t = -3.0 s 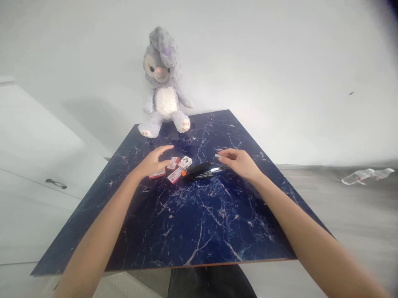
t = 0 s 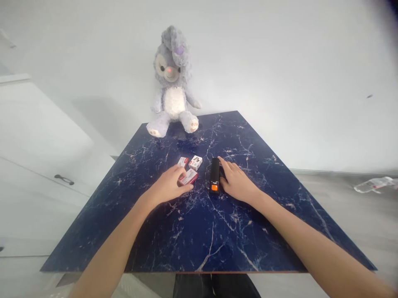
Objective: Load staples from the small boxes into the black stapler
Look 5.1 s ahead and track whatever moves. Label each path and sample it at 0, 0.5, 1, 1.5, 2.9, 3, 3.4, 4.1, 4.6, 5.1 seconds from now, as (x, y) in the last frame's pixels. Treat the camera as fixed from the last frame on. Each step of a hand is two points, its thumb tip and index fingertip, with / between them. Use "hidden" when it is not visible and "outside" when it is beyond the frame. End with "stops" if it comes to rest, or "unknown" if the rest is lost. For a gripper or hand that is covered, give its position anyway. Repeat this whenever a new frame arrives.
black stapler with orange tip: (215, 175) (211, 178) (212, 177) (211, 177) (212, 178) (211, 179) (211, 177) (252, 146) (255, 153) (255, 153)
red and white staple box: (183, 162) (183, 162) (182, 164) (192, 174) (202, 182) (201, 183) (201, 183) (246, 155) stops
red and white staple box: (188, 175) (202, 185) (202, 184) (202, 184) (202, 194) (202, 194) (201, 194) (247, 162) stops
small white box with black print: (196, 162) (196, 162) (196, 162) (196, 162) (200, 167) (200, 168) (198, 168) (241, 146) (238, 147) (238, 147)
left hand: (191, 184)/(183, 180) (205, 198)/(201, 189) (185, 176)/(186, 168) (195, 186)/(188, 177) (195, 170)/(204, 169) (194, 171)/(201, 167) (203, 199)/(205, 165) (250, 169)/(241, 139) (178, 170)/(172, 180) (187, 177)/(187, 180)
right hand: (223, 175)/(217, 156) (221, 183)/(208, 160) (217, 181)/(206, 162) (219, 182)/(207, 161) (221, 181)/(208, 161) (220, 182)/(207, 161) (217, 189)/(207, 165) (254, 144)/(257, 144) (208, 176)/(203, 174) (211, 179)/(196, 179)

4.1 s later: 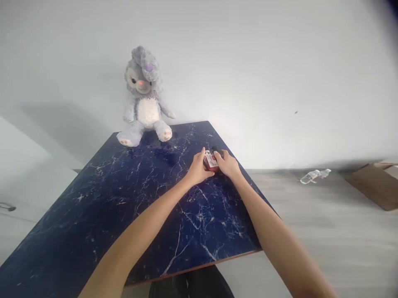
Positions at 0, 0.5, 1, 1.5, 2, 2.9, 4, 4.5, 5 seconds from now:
black stapler with orange tip: (215, 154) (217, 159) (217, 159) (217, 159) (217, 159) (213, 154) (215, 160) (212, 156) (190, 161)
red and white staple box: (211, 161) (210, 163) (210, 163) (210, 163) (210, 163) (207, 161) (208, 163) (205, 163) (188, 168)
red and white staple box: (212, 168) (211, 169) (211, 169) (211, 169) (211, 169) (211, 169) (211, 169) (199, 172) (185, 177)
small white box with black print: (207, 154) (205, 155) (205, 155) (205, 155) (205, 155) (203, 155) (201, 155) (202, 157) (183, 160)
left hand: (215, 174)/(207, 148) (149, 180)/(142, 191) (158, 187)/(158, 189) (161, 197)/(166, 181) unknown
right hand: (216, 152)/(220, 152) (177, 183)/(172, 182) (180, 186)/(166, 188) (171, 191)/(168, 182) (171, 192)/(167, 182) (205, 167)/(214, 147) (177, 188)/(177, 176) (207, 153)/(206, 149) (189, 163)/(194, 164)

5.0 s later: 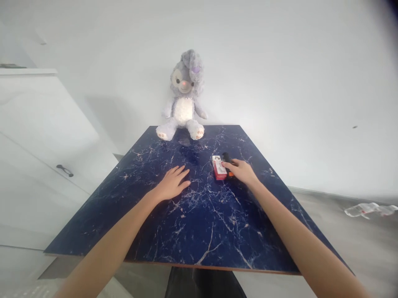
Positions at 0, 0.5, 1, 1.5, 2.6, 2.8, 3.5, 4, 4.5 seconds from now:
black stapler with orange tip: (227, 161) (168, 160) stops
red and white staple box: (220, 168) (158, 163) (155, 163) (155, 163) (149, 158) (152, 159) (177, 172) (178, 176) (181, 177)
red and white staple box: (220, 175) hidden hidden hidden (156, 162) stops
small white box with black print: (216, 159) (165, 156) stops
silver strip of staples: hidden hidden hidden hidden hidden hidden (199, 167) (190, 172) hidden
left hand: (190, 181)/(190, 169) (146, 156)/(150, 154) (160, 168)/(154, 155) (159, 169)/(152, 156) (144, 159)/(146, 155) (149, 160)/(150, 157) (170, 174)/(172, 170) (175, 176)/(176, 174) (177, 175)/(177, 174)
right hand: (224, 163)/(227, 165) (167, 155)/(178, 155) (170, 163)/(173, 160) (189, 155)/(185, 150) (180, 157)/(177, 153) (180, 154)/(177, 153) (202, 168)/(202, 168) (196, 174)/(190, 173) (196, 169)/(196, 171)

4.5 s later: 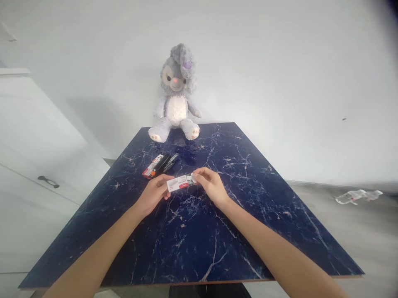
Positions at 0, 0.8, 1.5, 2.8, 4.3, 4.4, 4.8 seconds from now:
red and white staple box: (178, 183) (182, 181) (133, 161) (149, 171) (148, 172) hidden hidden
left hand: (173, 182)/(174, 180) (178, 189)/(179, 178) (133, 162)/(130, 159) (157, 184)/(153, 167) (150, 169)/(152, 161) unknown
right hand: (194, 174)/(194, 175) (191, 175)/(190, 175) (187, 182)/(186, 177) (173, 167)/(168, 158) (173, 166)/(170, 158) (174, 165)/(171, 155) (170, 170)/(168, 156)

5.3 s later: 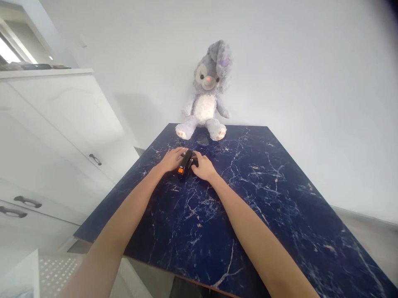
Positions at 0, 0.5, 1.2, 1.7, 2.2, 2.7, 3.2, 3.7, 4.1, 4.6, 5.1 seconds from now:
black stapler with orange tip: (186, 163) (191, 171) (240, 201) (240, 189) (242, 187) stops
red and white staple box: hidden hidden (207, 186) (205, 183) (204, 185) (224, 194) (246, 206) (241, 199) (227, 187) (235, 193) (239, 194)
red and white staple box: hidden hidden (222, 200) (227, 190) (234, 197) stops
small white box with black print: (182, 161) (182, 173) (255, 179) stops
left hand: (184, 157)/(188, 150) (183, 176)/(186, 167) (202, 189)/(213, 180) (200, 190)/(206, 177) (204, 198)/(209, 174) (219, 206)/(227, 178) (235, 207)/(239, 196) (229, 198)/(229, 190) (220, 184)/(216, 181) (225, 189)/(228, 184) (229, 196)/(230, 187)
right hand: (194, 166)/(193, 152) (197, 174)/(193, 159) (246, 206)/(249, 203) (246, 196)/(256, 197) (247, 195)/(257, 197) (265, 196)/(264, 179) (245, 208)/(247, 204) (245, 208)/(243, 191) (247, 205)/(246, 188) (248, 209)/(247, 184) (254, 196)/(251, 189)

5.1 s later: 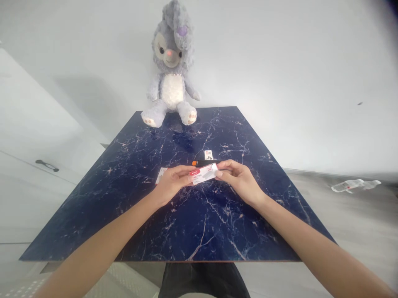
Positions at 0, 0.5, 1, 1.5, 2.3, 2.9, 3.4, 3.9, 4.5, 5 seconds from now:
red and white staple box: (160, 175) (160, 175) (163, 174) (201, 184) (192, 172) (195, 176) (192, 170) (195, 170) (202, 178) (203, 181)
red and white staple box: (204, 174) (202, 174) (188, 159) stops
silver strip of staples: hidden hidden hidden hidden hidden (210, 175) (219, 165) (215, 171) stops
left hand: (195, 178)/(197, 170) (194, 180)/(195, 170) (169, 178)/(166, 168) (196, 190)/(203, 174) (187, 168)/(189, 165) (189, 170)/(194, 169) (186, 167)/(189, 165) (186, 170)/(189, 167) (192, 183)/(198, 177) (192, 189)/(199, 173)
right hand: (217, 173)/(216, 167) (212, 181)/(207, 168) (207, 189)/(201, 185) (205, 193)/(201, 177) (212, 182)/(208, 172) (214, 179)/(209, 175) (222, 171)/(222, 168) (217, 175)/(215, 171) (216, 175)/(214, 173) (217, 178)/(214, 175)

